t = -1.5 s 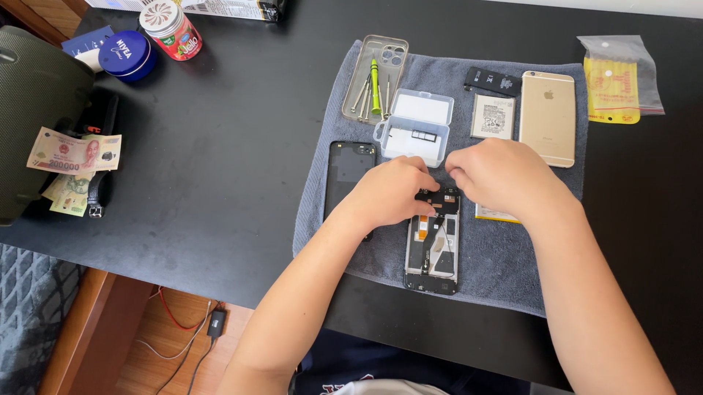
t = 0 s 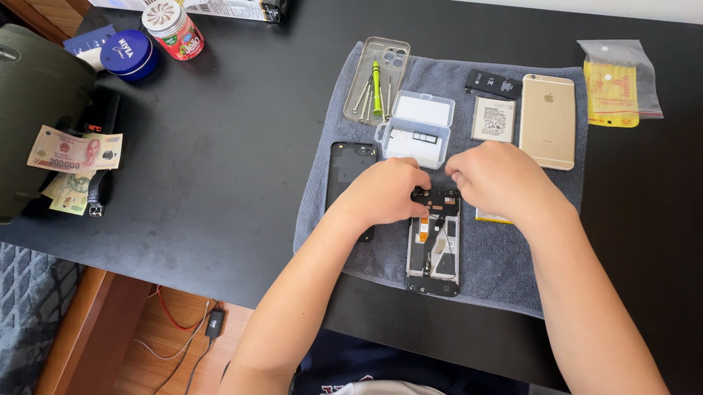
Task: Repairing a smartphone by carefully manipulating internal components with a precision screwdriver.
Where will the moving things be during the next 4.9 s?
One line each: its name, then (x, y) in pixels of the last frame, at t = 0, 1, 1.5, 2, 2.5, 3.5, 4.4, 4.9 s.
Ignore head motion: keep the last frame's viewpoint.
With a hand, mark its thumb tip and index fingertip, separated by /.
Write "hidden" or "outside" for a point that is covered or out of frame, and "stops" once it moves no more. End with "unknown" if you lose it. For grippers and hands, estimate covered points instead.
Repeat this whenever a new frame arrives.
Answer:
thin black precision screwdriver: (454, 183) (584, 151) (597, 154) (599, 156) (600, 156) (609, 154) stops
left hand: (424, 213)/(427, 192) (371, 124)/(383, 136) (375, 133)/(377, 145) (369, 131)/(385, 135) (368, 131)/(385, 134) (369, 129)/(376, 137) (374, 133)/(371, 136) (370, 124)/(371, 136)
right hand: (459, 177)/(454, 177) (581, 148)/(561, 141) (596, 153)/(575, 138) (597, 156)/(575, 141) (599, 152)/(577, 140) (607, 153)/(588, 136) (616, 152)/(595, 133) (612, 152)/(593, 133)

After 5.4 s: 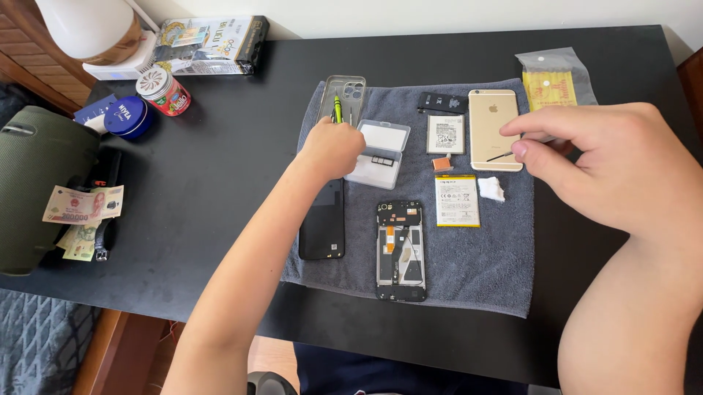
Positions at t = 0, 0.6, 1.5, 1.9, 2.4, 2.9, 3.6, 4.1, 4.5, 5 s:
thin black precision screwdriver: (525, 148) (526, 150) (472, 166) (415, 183) (387, 183) (386, 186) (383, 189) (379, 194) stops
left hand: (334, 152)/(341, 160) (341, 153)/(346, 161) (361, 193)/(355, 195) (363, 214)/(359, 213) (376, 201)/(372, 194) (379, 201)/(373, 187) (379, 203)/(374, 191) (386, 205)/(381, 194) (385, 203)/(379, 195) (380, 206)/(377, 194)
right hand: (526, 145)/(508, 134) (528, 145)/(510, 136) (477, 161)/(461, 158) (413, 181)/(405, 180) (395, 176)/(383, 177) (392, 180)/(383, 183) (392, 180)/(382, 185) (385, 191)/(390, 191) stops

